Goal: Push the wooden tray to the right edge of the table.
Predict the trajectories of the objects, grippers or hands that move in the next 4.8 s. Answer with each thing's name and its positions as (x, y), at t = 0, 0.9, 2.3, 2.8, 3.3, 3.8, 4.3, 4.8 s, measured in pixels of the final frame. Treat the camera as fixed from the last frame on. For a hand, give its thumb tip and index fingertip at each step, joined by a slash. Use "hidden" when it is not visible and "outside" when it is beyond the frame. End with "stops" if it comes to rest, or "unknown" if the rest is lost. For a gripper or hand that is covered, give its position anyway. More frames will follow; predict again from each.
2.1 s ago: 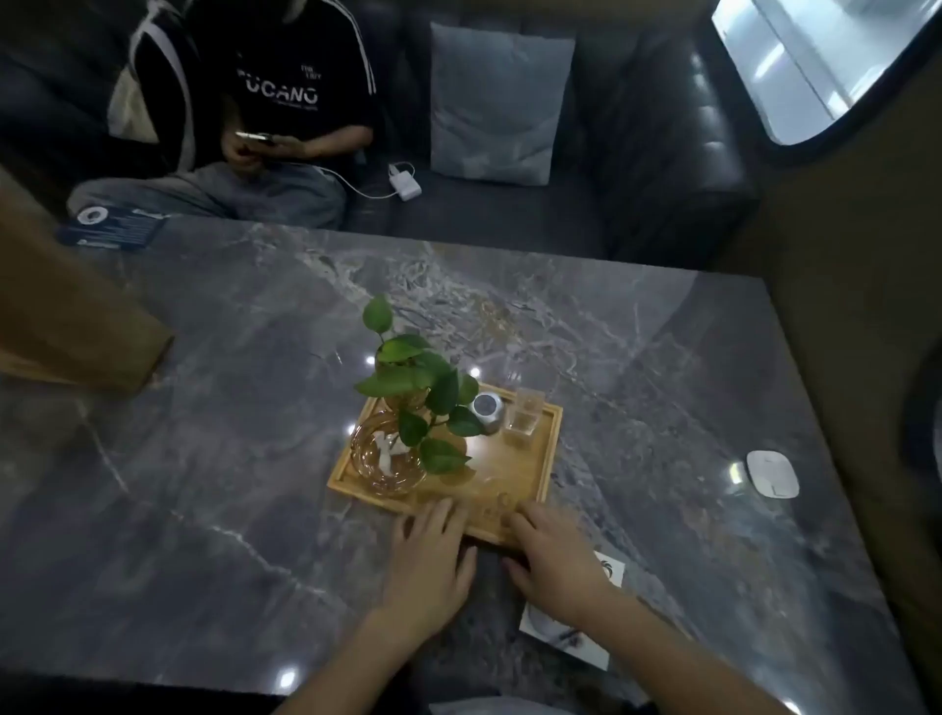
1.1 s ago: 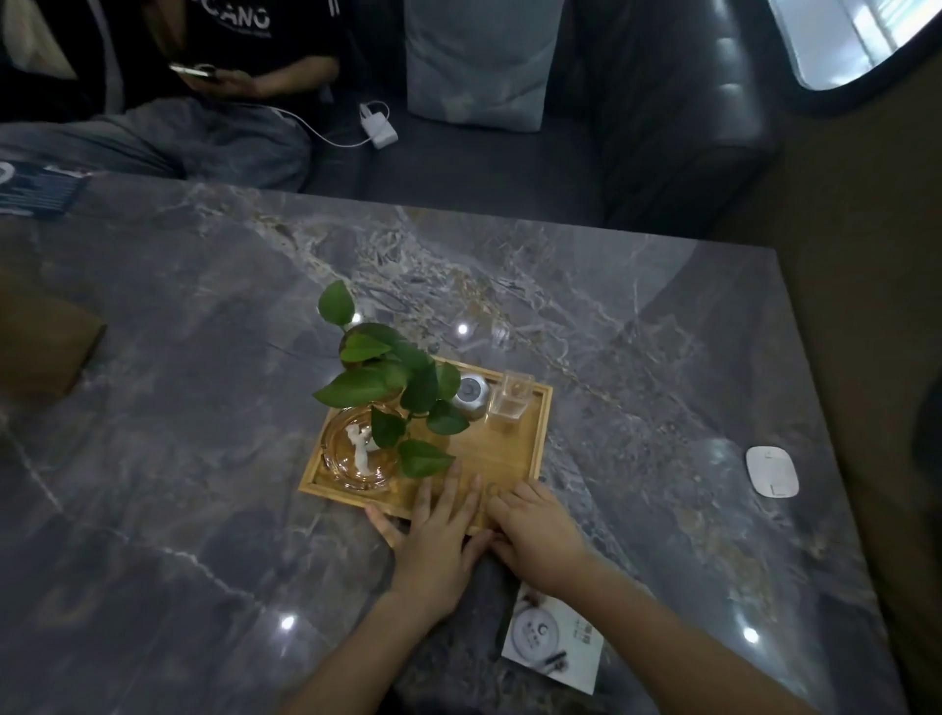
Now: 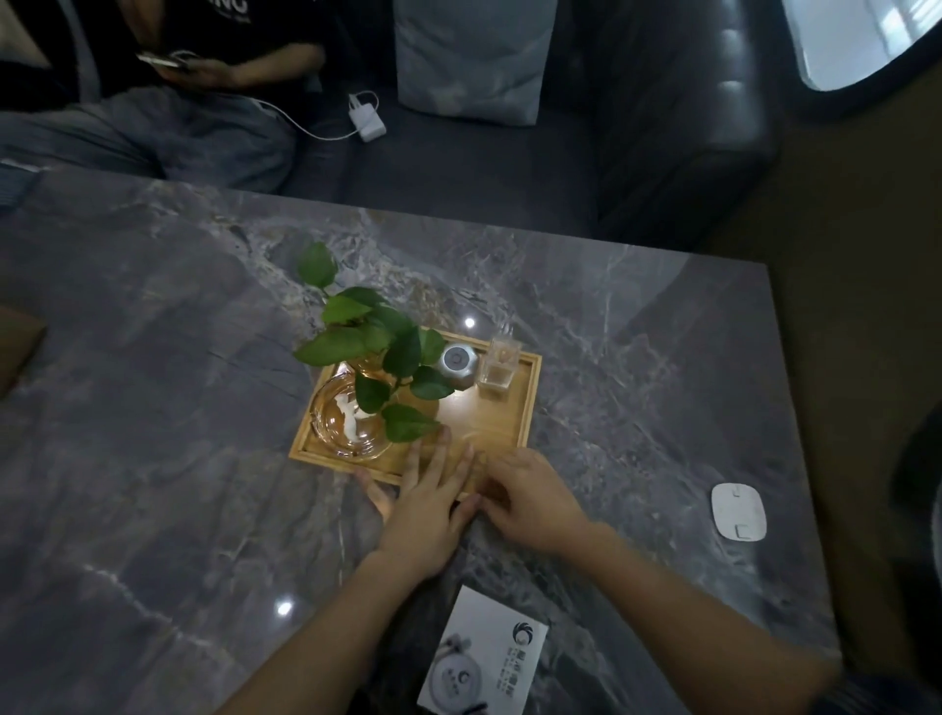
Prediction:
wooden tray with plant and small containers: (419, 413) (421, 416) (532, 389) (571, 381) (616, 379) (645, 372) (658, 374) (674, 377)
left hand: (477, 486)/(473, 438) (479, 488)/(473, 440) (584, 505)/(553, 414) (597, 505)/(581, 420) (609, 494)/(615, 435) (610, 477)/(622, 462) (618, 472)/(626, 464) (610, 463)/(627, 457)
right hand: (486, 499)/(489, 492) (531, 362)/(529, 364) (643, 379)/(647, 384) (668, 393)/(683, 402) (707, 417)/(722, 425) (729, 437)/(738, 441) (739, 448)/(741, 455) (743, 458)/(749, 466)

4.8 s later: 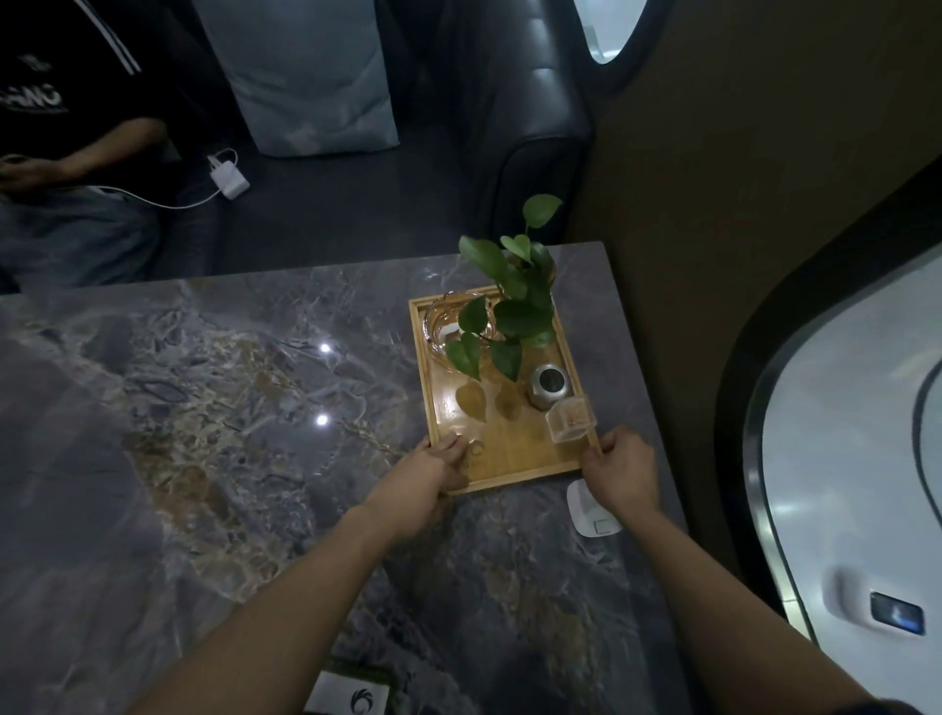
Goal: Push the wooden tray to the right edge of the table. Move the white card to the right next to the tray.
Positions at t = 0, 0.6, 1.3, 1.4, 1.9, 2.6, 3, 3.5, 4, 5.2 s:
wooden tray with plant and small containers: (503, 385) (508, 386) (508, 386) (509, 386) (530, 382) (571, 380) (582, 380) stops
left hand: (451, 490)/(475, 477) (466, 501)/(462, 447) (468, 486)/(446, 425) (472, 486)/(448, 425) (490, 481)/(473, 421) (534, 475)/(516, 418) (539, 472)/(519, 415) (545, 476)/(525, 415) (490, 531)/(463, 463) outside/(290, 708)
right hand: (593, 450)/(595, 458) (598, 467)/(600, 466) (561, 502)/(551, 473) (563, 503)/(553, 474) (581, 496)/(572, 474) (619, 491)/(612, 466) (628, 495)/(622, 469) (624, 501)/(621, 464) (570, 545)/(592, 476) outside/(375, 706)

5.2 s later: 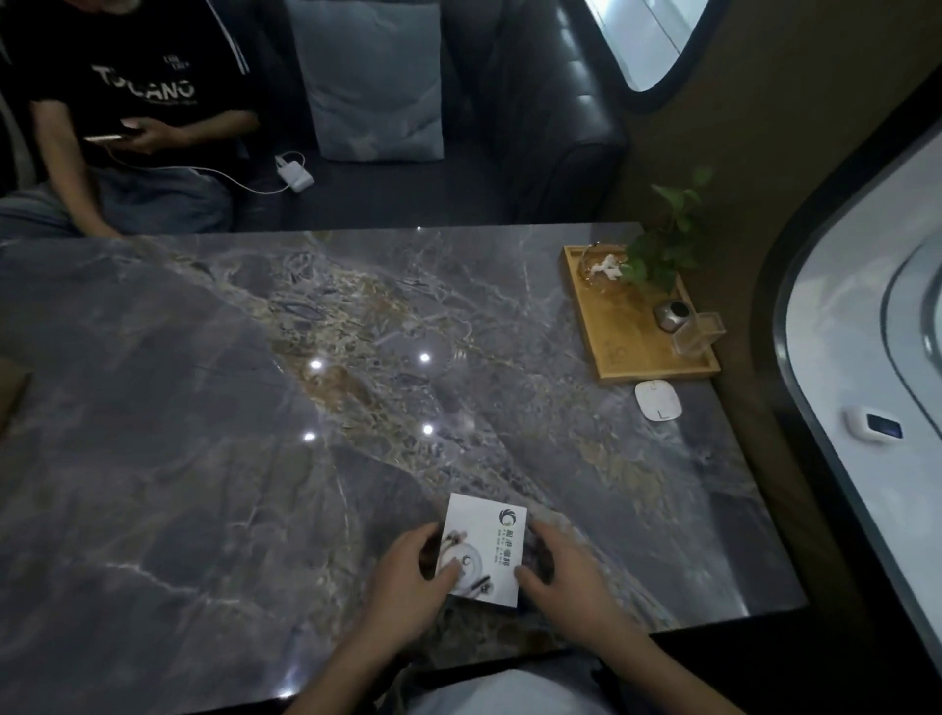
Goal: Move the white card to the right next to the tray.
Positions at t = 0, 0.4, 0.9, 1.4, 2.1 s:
white printed card box: (481, 550) (483, 549) (493, 535) (560, 511) (662, 489)
left hand: (458, 564)/(450, 525) (445, 579)/(451, 540) (456, 553)/(462, 526) (534, 523)/(533, 498) (653, 500)/(647, 474)
right hand: (516, 567)/(517, 522) (513, 572)/(511, 536) (521, 555)/(517, 523) (603, 522)/(596, 502) (723, 497)/(713, 469)

